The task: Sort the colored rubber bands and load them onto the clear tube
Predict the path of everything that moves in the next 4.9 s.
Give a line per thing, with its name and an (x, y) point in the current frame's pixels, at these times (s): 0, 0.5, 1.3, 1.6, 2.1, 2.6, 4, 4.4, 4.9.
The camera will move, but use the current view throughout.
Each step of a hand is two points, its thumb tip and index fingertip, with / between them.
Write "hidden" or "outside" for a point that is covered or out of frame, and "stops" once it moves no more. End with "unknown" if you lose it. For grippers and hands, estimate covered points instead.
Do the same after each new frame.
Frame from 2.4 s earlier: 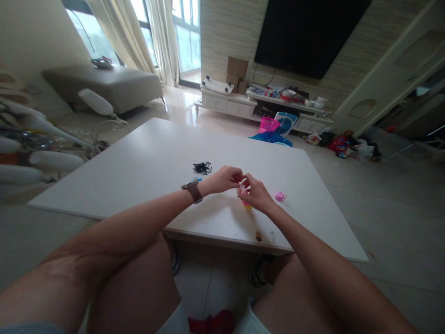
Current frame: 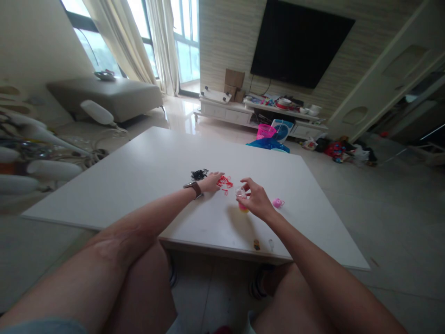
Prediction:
clear plastic tube: (243, 200) (244, 201) (246, 202) (245, 203) (244, 203) (244, 201) (234, 190) stops
bunch of red rubber bands: hidden (224, 182) (234, 189) (234, 189) (235, 191) (237, 191) hidden hidden hidden
left hand: (218, 188)/(225, 176) (221, 183)/(223, 185) (233, 190)/(234, 186) (234, 189)/(235, 186) (235, 196)/(238, 192) (238, 194)/(240, 194) (239, 197)/(241, 186) (238, 196)/(237, 191) (237, 195)/(238, 190)
right hand: (240, 198)/(239, 183) (241, 198)/(241, 183) (242, 198)/(241, 185) (241, 200)/(238, 186) (239, 202)/(236, 189) (238, 200)/(237, 189) (239, 188)/(242, 184) (236, 199)/(234, 193) (238, 194)/(236, 191)

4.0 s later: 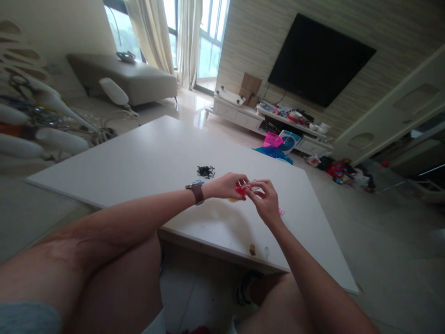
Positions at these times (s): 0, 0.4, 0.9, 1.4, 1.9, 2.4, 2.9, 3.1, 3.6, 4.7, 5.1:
clear plastic tube: (241, 192) (239, 192) (241, 191) (241, 190) (241, 189) (241, 194) (247, 193) (250, 196) (250, 197) (252, 202) (248, 202)
bunch of red rubber bands: hidden hidden hidden hidden hidden hidden hidden hidden (230, 186) (237, 190) (242, 194)
left hand: (244, 199)/(247, 189) (243, 199)/(242, 194) (242, 198)/(243, 193) (242, 198)/(246, 191) (245, 199)/(245, 193) (245, 202)/(245, 197) (236, 192)/(242, 178) (222, 186)/(224, 183) (230, 192)/(227, 192) (234, 190)/(235, 192) (236, 193)/(238, 195)
right hand: (246, 191)/(249, 187) (241, 201)/(240, 195) (244, 197)/(241, 193) (245, 196)/(245, 195) (245, 198)/(243, 195) (243, 202)/(239, 197) (249, 192)/(258, 179) (250, 195)/(256, 180) (251, 197)/(256, 181) (251, 200)/(253, 183) (249, 202)/(246, 185)

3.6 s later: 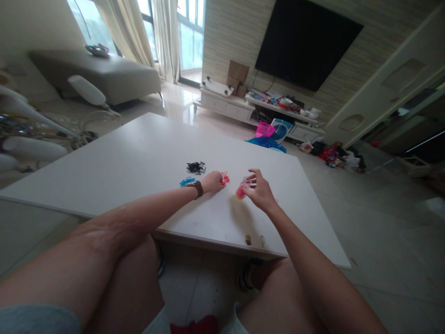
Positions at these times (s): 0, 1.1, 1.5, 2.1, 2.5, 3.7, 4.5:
bunch of red rubber bands: (223, 180) (229, 184) (233, 186) (237, 189) hidden hidden hidden
left hand: (223, 186)/(221, 186) (226, 183)/(227, 185) (228, 186)/(230, 188) (236, 190)/(238, 191) (232, 181)/(235, 182) (227, 185)/(228, 172) (228, 182)/(230, 181)
right hand: (244, 188)/(247, 173) (244, 192)/(244, 175) (241, 194)/(237, 177) (237, 193)/(234, 180) (237, 193)/(238, 177) (242, 192)/(244, 175) (243, 192)/(245, 177)

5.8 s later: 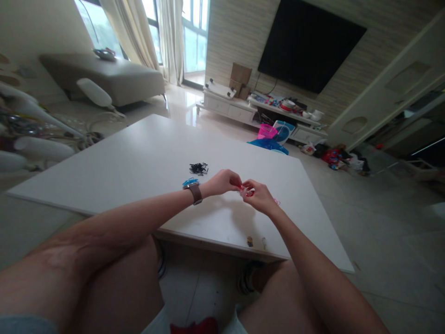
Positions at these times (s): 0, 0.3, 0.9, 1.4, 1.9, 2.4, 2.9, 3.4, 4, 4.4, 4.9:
clear plastic tube: (248, 195) (247, 197) (248, 196) (242, 189) (248, 189) (249, 188) (250, 189) (252, 188) (255, 188) (256, 188) (249, 199)
bunch of red rubber bands: hidden hidden (227, 201) (227, 201) (229, 199) (224, 178) (230, 181) (232, 182) (236, 181) (238, 180) (239, 185)
left hand: (240, 190)/(241, 188) (240, 188)/(241, 184) (238, 179)/(240, 180) (223, 203)/(226, 193) (227, 199)/(227, 201) (224, 178)/(225, 178) (228, 177)/(230, 179) (233, 180)/(235, 181) (235, 181)/(235, 182) (236, 181)/(237, 182) (238, 184)/(237, 185)
right hand: (244, 196)/(240, 189) (241, 194)/(240, 188) (244, 192)/(245, 183) (247, 187)/(253, 174) (251, 186)/(259, 174) (252, 185)/(259, 173) (254, 185)/(261, 174) (255, 186)/(262, 174) (259, 186)/(265, 174) (258, 186)/(264, 174) (246, 196)/(245, 179)

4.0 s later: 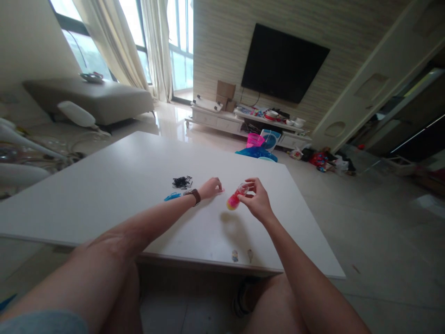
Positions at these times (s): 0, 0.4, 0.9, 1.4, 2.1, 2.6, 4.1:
clear plastic tube: (236, 198) (237, 198) (231, 209) (223, 211) (221, 211) (218, 195) (214, 201)
bunch of red rubber bands: (221, 191) (223, 191) (216, 196) (214, 201) (212, 201) hidden hidden
left hand: (221, 192)/(221, 192) (222, 191)/(223, 192) (217, 196)/(217, 196) (215, 202)/(219, 204) (214, 198)/(219, 198) (217, 208)/(219, 193) (214, 209)/(221, 200)
right hand: (239, 195)/(245, 182) (239, 195)/(244, 183) (228, 206)/(226, 189) (219, 211)/(216, 196) (218, 208)/(217, 194) (223, 193)/(228, 192) (220, 205)/(215, 202)

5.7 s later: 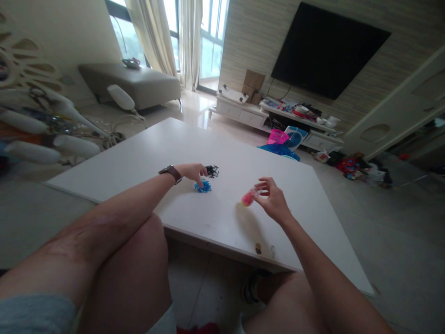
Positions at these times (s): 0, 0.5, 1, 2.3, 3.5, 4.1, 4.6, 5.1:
clear plastic tube: (250, 196) (249, 199) (251, 200) (243, 203) (238, 204) (238, 204) (238, 205) (237, 208)
bunch of blue rubber bands: (203, 186) (210, 186) (220, 180) (245, 192) (248, 196) (246, 196) (247, 197) hidden
left hand: (203, 187)/(207, 178) (207, 188)/(208, 186) (217, 181)/(216, 182) (241, 193)/(241, 195) (244, 193)/(247, 198) (242, 192)/(246, 198) (244, 191)/(245, 195) (246, 202)/(243, 202)
right hand: (251, 194)/(258, 182) (250, 195)/(255, 183) (252, 196)/(254, 184) (239, 201)/(241, 192) (237, 198)/(243, 189) (237, 199)/(243, 189) (237, 199)/(243, 190) (241, 202)/(242, 189)

